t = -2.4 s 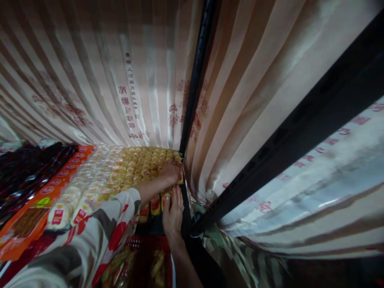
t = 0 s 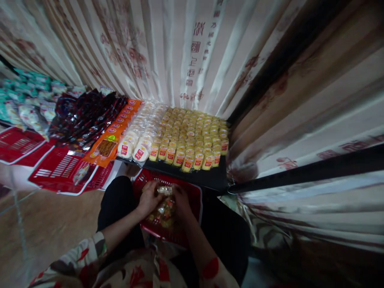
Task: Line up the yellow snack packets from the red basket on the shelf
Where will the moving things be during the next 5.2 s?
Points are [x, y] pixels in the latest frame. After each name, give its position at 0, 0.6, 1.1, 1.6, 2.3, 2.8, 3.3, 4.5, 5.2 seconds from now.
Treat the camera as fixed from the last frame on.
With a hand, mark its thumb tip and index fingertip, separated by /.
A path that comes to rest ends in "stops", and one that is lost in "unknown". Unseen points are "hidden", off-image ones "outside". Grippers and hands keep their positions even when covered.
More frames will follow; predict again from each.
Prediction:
yellow snack packet: [164, 190] [182, 182] [198, 174] [231, 144] [230, 146] [228, 147] [228, 148] hidden [224, 148]
left hand: [160, 195]/[162, 183] [175, 183]/[180, 175] [197, 169]/[194, 161] [228, 143]/[234, 133] [230, 149]/[230, 146] [228, 145]/[231, 139] [231, 146]/[231, 142] [228, 152]/[229, 153] [167, 196]/[171, 196]
right hand: [172, 186]/[170, 186] [193, 185]/[185, 179] [204, 184]/[207, 174] [213, 167]/[217, 158] [220, 163]/[222, 157] [221, 158]/[220, 153] [224, 157]/[222, 152] [226, 159]/[224, 154] [186, 185]/[183, 180]

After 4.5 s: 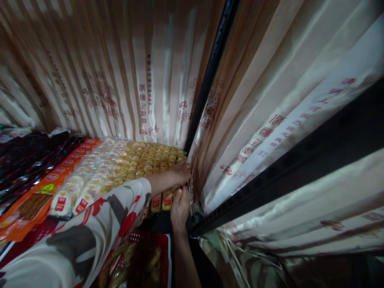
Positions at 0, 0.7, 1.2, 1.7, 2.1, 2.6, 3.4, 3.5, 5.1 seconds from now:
yellow snack packet: hidden hidden hidden [124, 254] [122, 254] [149, 239] [173, 178] [181, 178] [183, 185]
left hand: [185, 181]/[186, 182] [118, 262]/[126, 258] unknown
right hand: [181, 191]/[181, 184] [137, 238]/[136, 230] unknown

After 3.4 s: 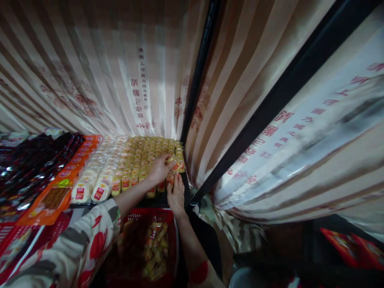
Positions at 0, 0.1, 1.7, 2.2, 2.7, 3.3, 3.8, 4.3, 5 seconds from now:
yellow snack packet: [174, 164] [180, 164] [182, 170] [182, 170] [182, 170] [182, 170] [182, 170] hidden hidden
yellow snack packet: hidden hidden hidden hidden [141, 228] [151, 221] [156, 209] [181, 171] [183, 170]
left hand: [174, 163]/[173, 156] [180, 164]/[181, 157] unknown

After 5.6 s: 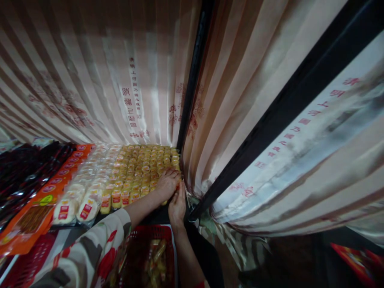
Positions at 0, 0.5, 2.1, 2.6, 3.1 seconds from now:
left hand: [178, 181]/[183, 178] [179, 188]/[183, 176] [184, 201]/[188, 189] unknown

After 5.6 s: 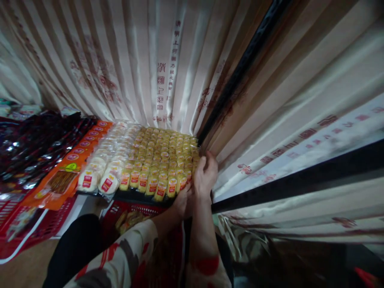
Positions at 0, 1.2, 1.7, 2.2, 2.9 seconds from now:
yellow snack packet: hidden hidden hidden [139, 222] [160, 204]
right hand: [206, 159]/[207, 152] [133, 247]/[130, 244] unknown

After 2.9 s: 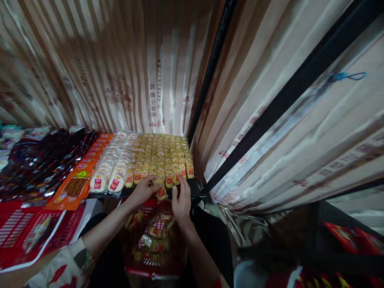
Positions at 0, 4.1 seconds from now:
yellow snack packet: [160, 189] [188, 169]
right hand: [175, 188]/[177, 177] [163, 216]/[160, 204]

